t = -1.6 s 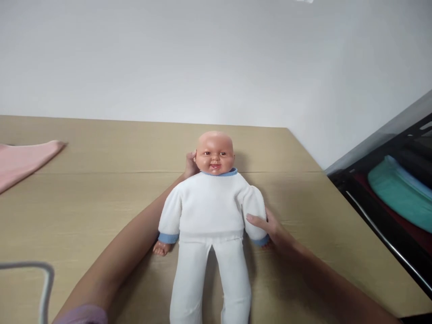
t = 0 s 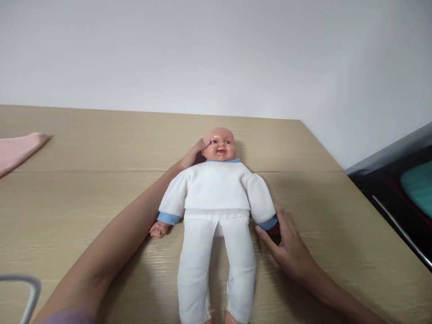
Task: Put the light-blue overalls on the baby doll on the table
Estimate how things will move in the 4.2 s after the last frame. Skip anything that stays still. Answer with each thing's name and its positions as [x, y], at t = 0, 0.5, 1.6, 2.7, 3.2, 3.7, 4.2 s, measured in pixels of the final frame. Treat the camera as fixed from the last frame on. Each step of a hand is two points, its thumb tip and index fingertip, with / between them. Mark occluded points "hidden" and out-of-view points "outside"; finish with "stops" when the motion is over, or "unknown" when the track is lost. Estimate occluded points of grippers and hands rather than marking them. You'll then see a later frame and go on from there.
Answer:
left hand: [211, 139]/[221, 141] [213, 140]/[221, 144] [213, 139]/[225, 145] [214, 139]/[221, 145] [208, 138]/[215, 142] [318, 288]/[289, 280] outside
right hand: [259, 225]/[263, 208] [258, 226]/[264, 207] [259, 225]/[263, 208] [259, 225]/[263, 209] [261, 222]/[281, 192] [292, 323]/[298, 314] outside

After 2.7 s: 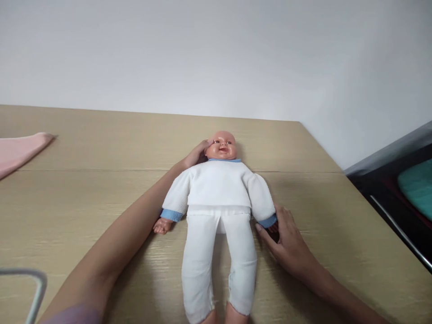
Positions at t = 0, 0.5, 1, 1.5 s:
left hand: [215, 140]/[223, 146] [210, 139]/[217, 143] [314, 273]/[287, 269] outside
right hand: [259, 224]/[263, 207] [261, 221]/[281, 191] [291, 315]/[297, 307] outside

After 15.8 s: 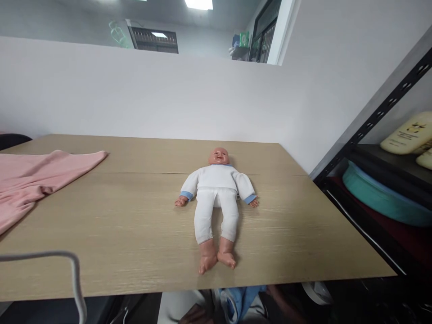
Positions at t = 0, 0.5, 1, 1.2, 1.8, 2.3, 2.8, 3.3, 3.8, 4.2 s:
light-blue overalls: [242, 302] [233, 310] [242, 314] [242, 298] [227, 259] [216, 236] [221, 228] [214, 219] [214, 211] [217, 189]

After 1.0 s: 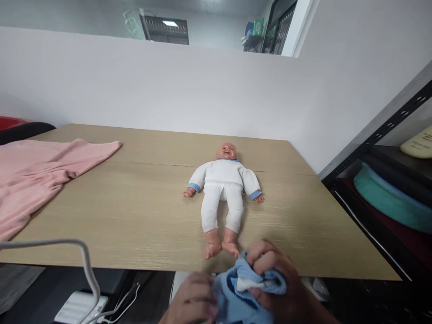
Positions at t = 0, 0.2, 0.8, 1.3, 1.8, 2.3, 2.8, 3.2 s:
light-blue overalls: [243, 295] [244, 281] [232, 246] [223, 225] [227, 219] [221, 210] [221, 203] [225, 183]
right hand: [248, 297]/[256, 279] [249, 255]/[251, 242] [242, 229]/[240, 213] [243, 211]/[246, 203] [230, 207]/[226, 176] [227, 199]/[240, 158] [235, 210]/[231, 193] [232, 175]/[222, 156]

